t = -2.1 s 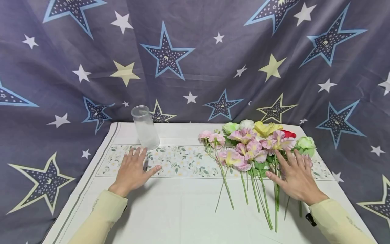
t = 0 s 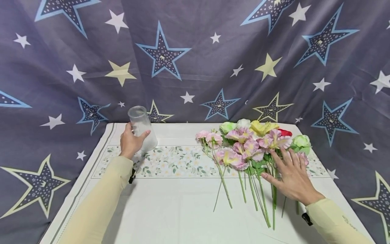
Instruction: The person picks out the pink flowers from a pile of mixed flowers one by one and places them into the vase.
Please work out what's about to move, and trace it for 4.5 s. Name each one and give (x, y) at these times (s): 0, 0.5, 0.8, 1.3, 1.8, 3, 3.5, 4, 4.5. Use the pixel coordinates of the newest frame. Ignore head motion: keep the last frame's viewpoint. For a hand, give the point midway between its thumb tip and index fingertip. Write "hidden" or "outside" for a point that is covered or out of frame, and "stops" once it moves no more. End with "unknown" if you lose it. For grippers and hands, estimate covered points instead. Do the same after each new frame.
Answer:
frosted glass vase: (143, 127) (147, 129) (150, 132) (155, 136) (161, 139) (166, 144) stops
left hand: (137, 126) (141, 128) (144, 130) (149, 133) (155, 136) (161, 142) (161, 142) (159, 143) (157, 151)

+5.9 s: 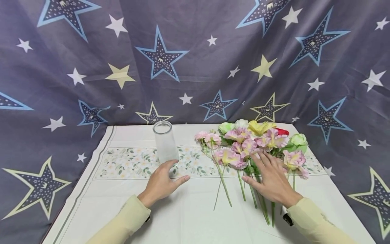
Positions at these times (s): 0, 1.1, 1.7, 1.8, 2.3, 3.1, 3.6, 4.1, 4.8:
light pink two-bloom flower stem with bud: (212, 150) (212, 150) (212, 150) (212, 150) (212, 150) (212, 150) (211, 149) (211, 146) (212, 140)
right hand: (242, 164) (224, 171) (220, 181) (220, 182) (219, 185) (219, 186) (219, 183) (217, 182) (214, 180)

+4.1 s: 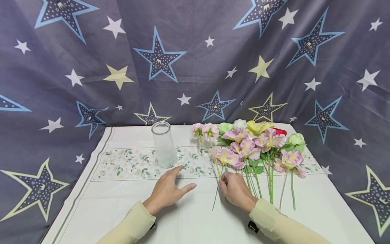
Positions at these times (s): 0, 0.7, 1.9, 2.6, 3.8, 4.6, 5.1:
light pink two-bloom flower stem with bud: (210, 146) (210, 140) (208, 134) (204, 135) (198, 134) (189, 127) (180, 119)
left hand: (185, 173) (187, 173) (196, 168) (203, 165) (198, 166) (189, 157) (182, 149)
right hand: (215, 182) (212, 180) (205, 182) (202, 184) (198, 183) (205, 176) (208, 176)

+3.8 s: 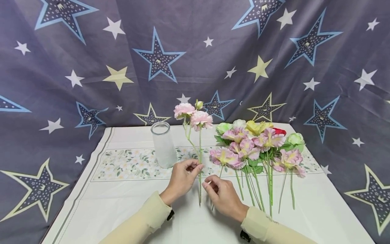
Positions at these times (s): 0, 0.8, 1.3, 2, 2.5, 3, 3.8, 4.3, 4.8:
light pink two-bloom flower stem with bud: (197, 134) (189, 127) (179, 119) (166, 104) (152, 92) (137, 79) (131, 69) (143, 84) (148, 95)
left hand: (198, 166) (189, 156) (181, 149) (171, 135) (162, 122) (154, 111) (149, 101) (154, 112) (155, 120)
right hand: (198, 182) (204, 176) (208, 176) (209, 176) stops

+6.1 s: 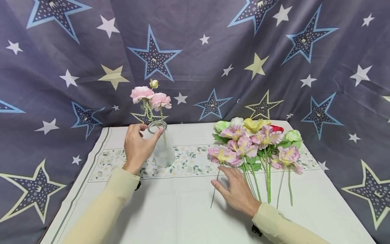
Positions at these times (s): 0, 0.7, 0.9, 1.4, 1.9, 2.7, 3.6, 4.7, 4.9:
pink and yellow ruffled flower: (223, 159) (223, 159) (223, 159) (223, 159) (223, 159) (223, 159) (223, 158) (211, 146) (209, 141)
left hand: (151, 129) (158, 137) (161, 140) (171, 148) (177, 157) (179, 163) (179, 166) stops
right hand: (210, 173) (212, 172) (213, 172) (214, 172) (215, 175) (213, 176) (211, 185) (214, 174) (213, 171)

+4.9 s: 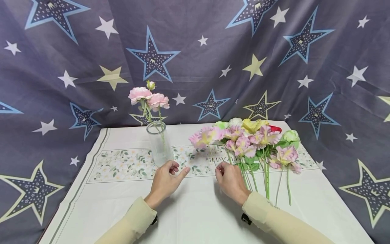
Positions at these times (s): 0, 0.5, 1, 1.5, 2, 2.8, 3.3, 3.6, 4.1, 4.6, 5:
pink and yellow ruffled flower: (207, 142) (204, 135) (201, 135) (196, 136) (195, 138) (193, 139) (189, 137) (181, 133) (165, 119) (142, 105) (130, 98)
left hand: (180, 168) (183, 168) (188, 166) (195, 164) (198, 161) (198, 159) (194, 156) (186, 151) (171, 139) (151, 124) (141, 116)
right hand: (211, 171) (210, 167) (207, 167) (205, 168) (203, 170) (201, 172) (198, 170) (202, 167) (205, 167) stops

